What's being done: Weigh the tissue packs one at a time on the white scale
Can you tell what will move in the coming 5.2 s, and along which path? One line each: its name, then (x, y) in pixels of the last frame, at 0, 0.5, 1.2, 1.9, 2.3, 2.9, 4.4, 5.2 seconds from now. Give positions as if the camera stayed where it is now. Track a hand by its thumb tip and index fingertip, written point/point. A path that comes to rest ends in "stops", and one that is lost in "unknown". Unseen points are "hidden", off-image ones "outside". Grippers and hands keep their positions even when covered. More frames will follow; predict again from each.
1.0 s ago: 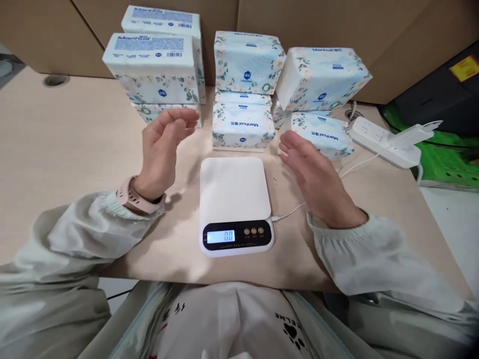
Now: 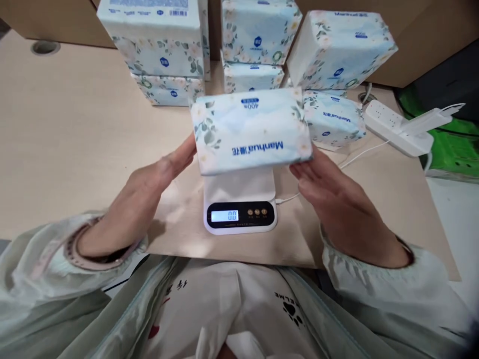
floral blue tissue pack: (251, 130) (246, 158) (246, 159) (263, 157) (376, 108) (370, 83) stops
floral blue tissue pack: (259, 30) (259, 30) (259, 30) (259, 30) (259, 30) (259, 30) (267, 75) (246, 151)
left hand: (172, 153)/(194, 128) (164, 153)/(187, 164) (162, 160)/(183, 164) (208, 161)/(219, 164) (339, 130)/(331, 119) (260, 53)/(264, 43) unknown
right hand: (295, 182)/(290, 131) (288, 187)/(282, 157) (286, 189)/(285, 157) (276, 195)/(285, 158) (373, 134)/(395, 112) (389, 119)/(439, 75) (290, 153)/(312, 75) (305, 204)/(308, 168)

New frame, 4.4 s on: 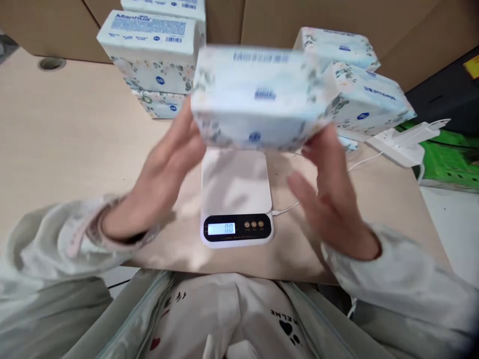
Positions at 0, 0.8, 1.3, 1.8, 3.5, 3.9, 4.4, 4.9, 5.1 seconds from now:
floral blue tissue pack: (260, 98) (242, 165) (242, 165) (242, 165) (259, 3) (252, 47) (247, 80) stops
floral blue tissue pack: (249, 101) (249, 101) (249, 101) (249, 101) (249, 101) (249, 101) (240, 114) (239, 165) (235, 173)
right hand: (283, 170)/(301, 101) (300, 217)/(302, 181) unknown

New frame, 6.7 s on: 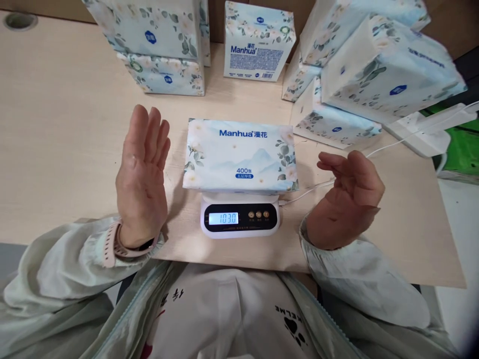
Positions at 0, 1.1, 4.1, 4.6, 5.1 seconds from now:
floral blue tissue pack: (146, 26) (146, 26) (130, 12) hidden (246, 148)
left hand: (122, 168)/(137, 112) (128, 169)/(141, 107) outside/(115, 12) unknown
right hand: (369, 215)/(354, 157) (347, 217)/(345, 164) outside/(185, 20) (266, 74)/(203, 36) (301, 189)/(296, 140)

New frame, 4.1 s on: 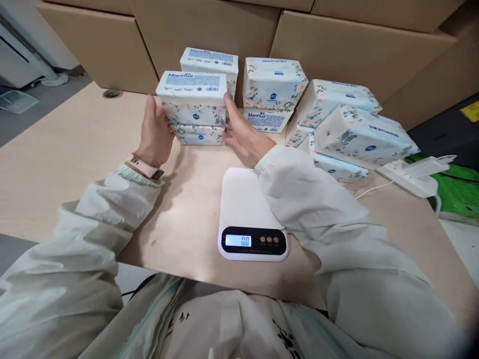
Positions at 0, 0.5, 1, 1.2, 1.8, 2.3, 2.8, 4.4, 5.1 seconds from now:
floral blue tissue pack: (192, 98) (221, 122) (262, 183) (261, 183) (261, 183) (261, 183) (261, 183) (267, 134) (268, 137)
left hand: (146, 92)/(181, 95) (137, 170)/(194, 129) (203, 202)/(220, 172) (191, 193)/(211, 167) (186, 191)/(210, 168) (184, 186)/(209, 169) (183, 180)/(211, 172) (238, 116)/(253, 122) (130, 124)/(156, 133)
right hand: (218, 94)/(221, 99) (280, 153)/(246, 127) (305, 217)/(299, 179) (333, 218)/(314, 182) (334, 215)/(310, 186) (336, 214)/(309, 189) (336, 214)/(307, 190) unknown

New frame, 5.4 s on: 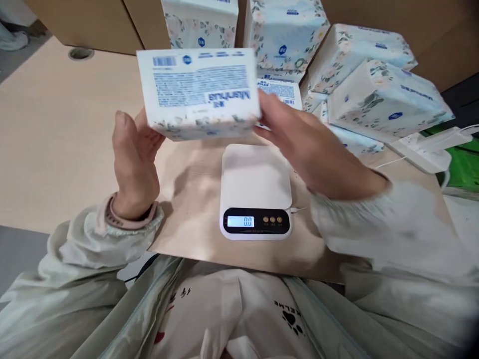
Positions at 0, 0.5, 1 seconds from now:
floral blue tissue pack: (201, 93) (265, 159) (265, 159)
left hand: (113, 103)/(186, 107) (195, 165)/(216, 143) (189, 152)/(209, 139)

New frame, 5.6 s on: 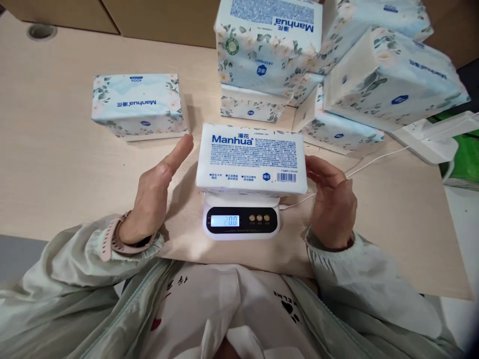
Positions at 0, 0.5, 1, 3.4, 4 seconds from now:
floral blue tissue pack: (139, 106) (139, 106) (139, 106) (248, 157) (248, 155)
left hand: (163, 163)/(186, 138) (168, 162)/(190, 137) (178, 164)/(197, 142) unknown
right hand: (346, 177)/(306, 160) (338, 177)/(297, 164) (339, 178)/(296, 167) (282, 196)/(288, 146) (285, 197)/(297, 157)

